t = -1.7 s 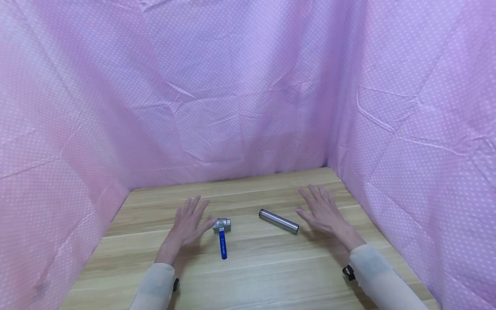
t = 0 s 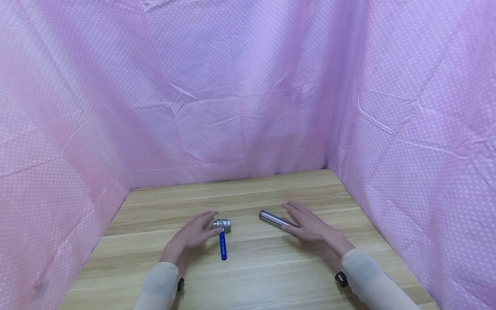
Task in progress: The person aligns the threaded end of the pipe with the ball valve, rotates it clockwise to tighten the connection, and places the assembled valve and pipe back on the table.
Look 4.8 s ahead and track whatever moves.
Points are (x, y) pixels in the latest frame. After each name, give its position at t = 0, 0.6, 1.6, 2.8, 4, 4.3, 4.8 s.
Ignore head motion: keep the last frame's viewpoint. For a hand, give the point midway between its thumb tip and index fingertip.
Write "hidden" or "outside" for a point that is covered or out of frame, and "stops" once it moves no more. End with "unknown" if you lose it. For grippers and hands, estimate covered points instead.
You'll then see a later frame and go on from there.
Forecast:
steel ball valve with blue handle: (222, 227) (222, 227) (223, 227) (224, 227) (224, 220) (225, 215) (229, 209)
threaded steel pipe: (279, 222) (279, 222) (279, 222) (280, 218) (283, 212) (281, 208) (277, 205)
left hand: (217, 222) (217, 224) (219, 225) (222, 227) (224, 219) (222, 214) (225, 208)
right hand: (282, 217) (282, 223) (283, 229) (286, 223) (288, 216) (287, 212) (286, 209)

